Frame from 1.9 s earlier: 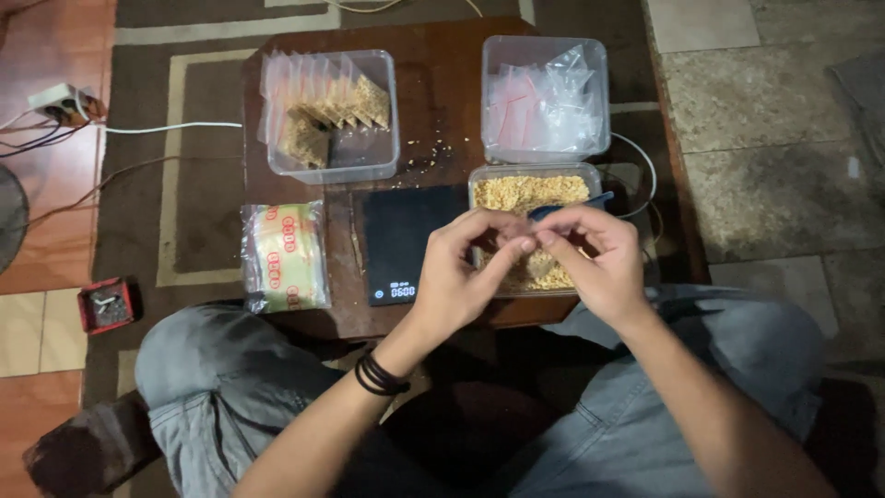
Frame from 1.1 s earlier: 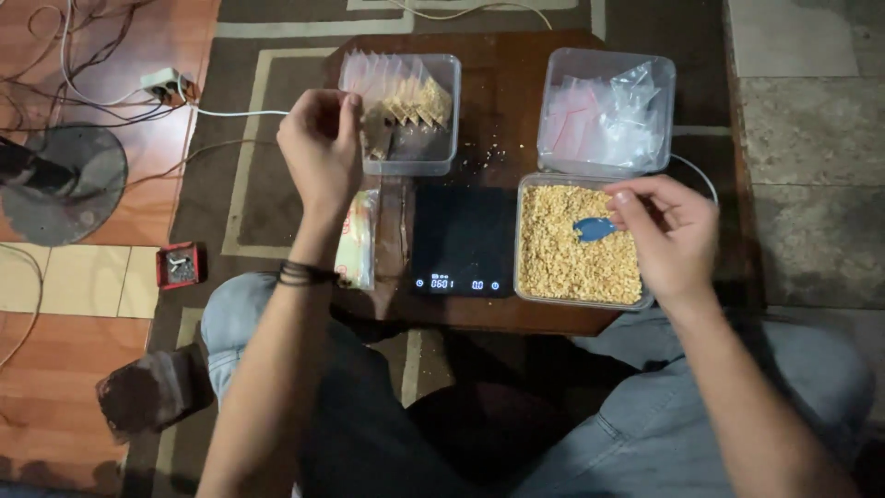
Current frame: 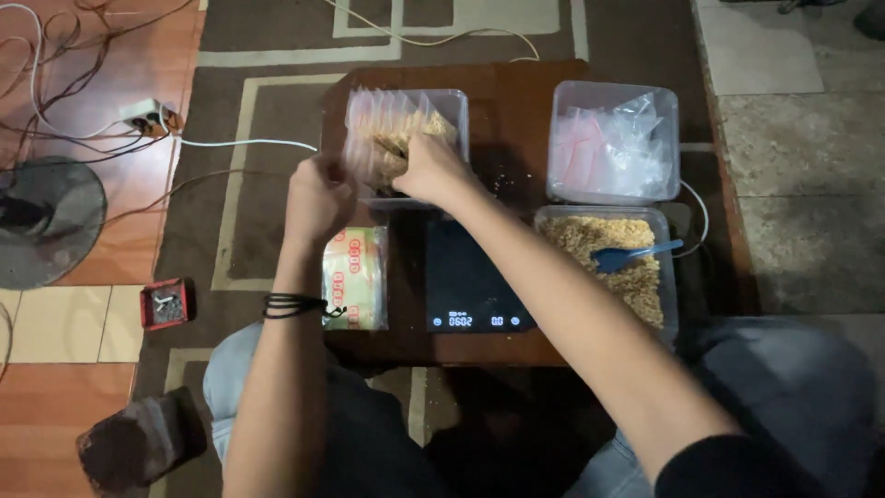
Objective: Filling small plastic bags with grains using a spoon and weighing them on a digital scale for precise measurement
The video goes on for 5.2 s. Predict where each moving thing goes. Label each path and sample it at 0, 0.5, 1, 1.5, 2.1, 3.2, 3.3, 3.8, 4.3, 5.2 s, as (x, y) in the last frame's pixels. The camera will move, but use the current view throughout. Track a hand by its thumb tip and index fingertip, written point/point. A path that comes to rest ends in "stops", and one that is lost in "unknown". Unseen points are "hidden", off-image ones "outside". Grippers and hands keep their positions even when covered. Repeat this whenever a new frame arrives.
left hand: (343, 183)/(349, 177) (349, 188)/(335, 168) (357, 181)/(342, 172) (368, 180)/(343, 177) (358, 182)/(343, 175) (393, 160)/(334, 142) (398, 176)/(337, 144) (386, 181)/(335, 141) (388, 183)/(336, 145) (369, 169)/(345, 157)
right hand: (388, 180)/(410, 160) (393, 180)/(400, 173) (392, 175)/(403, 169) (388, 178)/(402, 165) (386, 176)/(396, 168) (416, 141)/(428, 122) (425, 154)/(432, 116) (436, 132)/(432, 139) (435, 145)/(436, 132) (404, 182)/(411, 175)

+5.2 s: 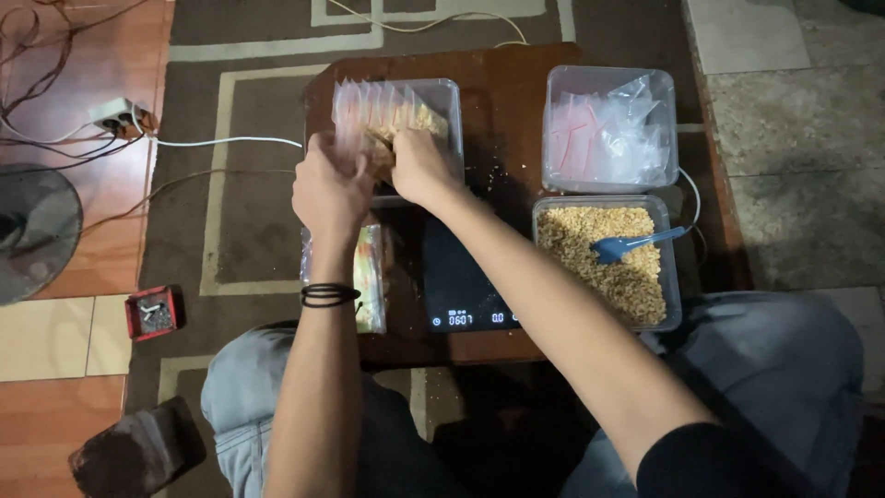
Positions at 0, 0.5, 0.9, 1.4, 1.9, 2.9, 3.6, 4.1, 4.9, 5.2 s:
small clear zip bag: hidden hidden (591, 150) (614, 143) (606, 249) (616, 285) (604, 286) (611, 301) (589, 286) (583, 304)
left hand: (363, 156)/(337, 144) (366, 126)/(325, 119) (348, 131)/(321, 121) (408, 174)/(397, 145) (594, 289)/(580, 273) (591, 316)/(570, 340) (570, 304)/(564, 342) (605, 324)/(597, 276) (578, 295)/(575, 304) (584, 314)/(577, 322)
right hand: (399, 169)/(407, 162) (586, 139)/(583, 127) (599, 178)/(603, 134) (629, 126)/(623, 125) (594, 241)/(586, 235) (616, 263)/(596, 260) (614, 291)/(591, 239) (603, 289)/(600, 279) (570, 313)/(583, 257) (587, 307)/(571, 283)

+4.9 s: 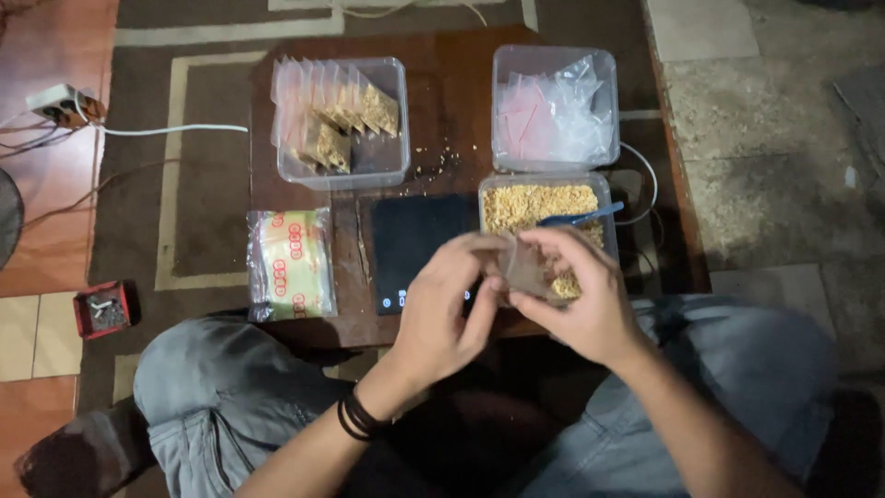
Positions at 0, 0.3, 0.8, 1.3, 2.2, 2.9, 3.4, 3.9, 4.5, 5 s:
small clear zip bag: (520, 266) (514, 284) (512, 271) (525, 242) (520, 237) (492, 291) (463, 270) (467, 266) stops
blue plastic spoon: (579, 217) (579, 217) (579, 217) (579, 217) (579, 217) (579, 217) (570, 221) (563, 211) (547, 219) (599, 201)
left hand: (499, 273)/(500, 282) (511, 293)/(507, 301) (520, 296)/(505, 253) (472, 263)/(490, 241) (473, 255)/(472, 256) (521, 315)/(511, 266) (495, 278)/(484, 261) (497, 281)/(472, 249) (506, 276)/(480, 240) (492, 270)/(470, 240)
right hand: (509, 295)/(518, 238) (520, 287)/(505, 264) (534, 259)/(544, 260) (559, 240)/(563, 248) (570, 233)/(567, 242) (525, 303)/(532, 304) (587, 224)/(592, 210) (579, 219)/(582, 218) (550, 227)/(557, 227) (617, 204)/(612, 195)

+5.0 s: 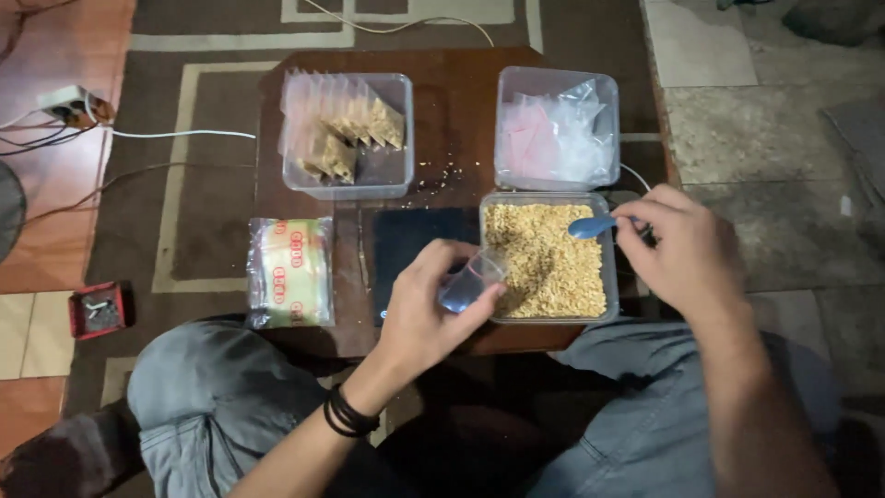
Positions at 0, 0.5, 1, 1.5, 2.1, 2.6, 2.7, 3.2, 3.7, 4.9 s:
small clear zip bag: (470, 282) (471, 284) (474, 286) (477, 290) (483, 293) (484, 294) (484, 294) (484, 293) (485, 293) (473, 282)
blue plastic spoon: (607, 223) (598, 218) (593, 226) (599, 231) (592, 272) (581, 276) (579, 277) (565, 287) (564, 269) (536, 295)
left hand: (499, 291)/(477, 260) (500, 292)/(474, 262) (501, 293)/(478, 264) (503, 297)/(483, 269) (511, 304)/(487, 271) (511, 301)/(488, 275) (510, 300)/(487, 270) (512, 301)/(486, 269) (510, 302)/(488, 270) (495, 287)/(473, 261)
right hand: (626, 226)/(621, 217) (615, 230)/(612, 223) (594, 232)/(597, 239) (604, 224)/(596, 225) (596, 255)/(604, 265) (578, 268)/(583, 273) (591, 264)/(589, 266) (576, 250)/(571, 275) (585, 229)/(576, 256) (552, 245)/(546, 272)

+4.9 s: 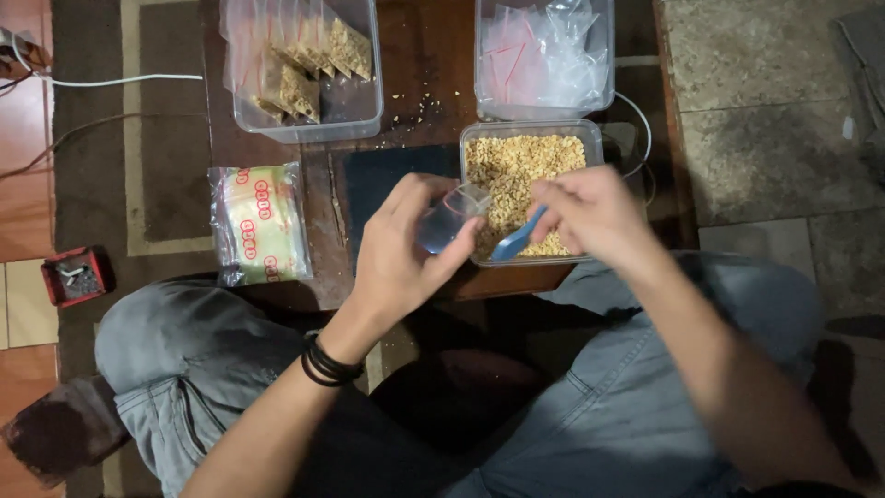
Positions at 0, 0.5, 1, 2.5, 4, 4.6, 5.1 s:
small clear zip bag: (454, 219) (455, 222) (457, 224) (484, 232) (498, 209) (507, 216) (515, 217)
blue plastic spoon: (523, 235) (516, 226) (507, 217) (571, 198) (550, 192) (575, 177) (558, 187)
left hand: (478, 223)/(453, 195) (480, 225)/(458, 200) (485, 228)/(460, 199) (499, 253)/(483, 211) (518, 218)/(495, 182) (529, 224)/(504, 193) (536, 234)/(516, 192)
right hand: (540, 181)/(533, 211) (527, 178)/(527, 209) (513, 182)/(514, 208) (591, 173)/(574, 181) (562, 171)/(552, 176) (597, 151)/(581, 158) (582, 163)/(568, 164)

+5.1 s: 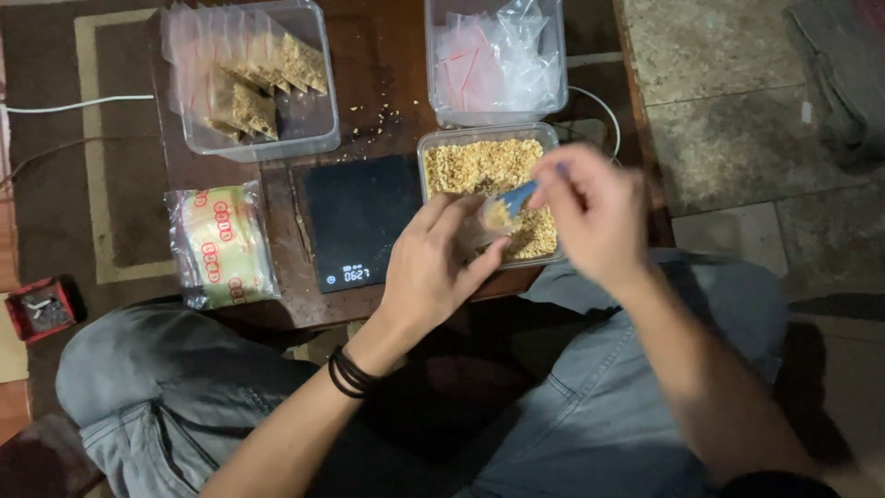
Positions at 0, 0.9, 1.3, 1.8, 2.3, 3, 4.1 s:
small clear zip bag: (483, 227) (458, 217) (470, 228) (484, 228) (464, 214) (460, 216) (464, 221)
blue plastic spoon: (523, 195) (532, 180) (543, 181) (535, 187) (572, 180) (522, 208) (544, 172)
left hand: (504, 243)/(482, 202) (479, 219)/(452, 192) (496, 238)/(472, 204) (502, 252)/(483, 203) (485, 222)/(460, 184) (477, 220)/(455, 187) (490, 233)/(466, 192)
right hand: (545, 170)/(530, 171) (551, 163)/(537, 168) (565, 158)/(551, 166) (566, 156)/(547, 162) (599, 145)/(583, 155) (532, 186)/(518, 196) (593, 154)/(568, 158)

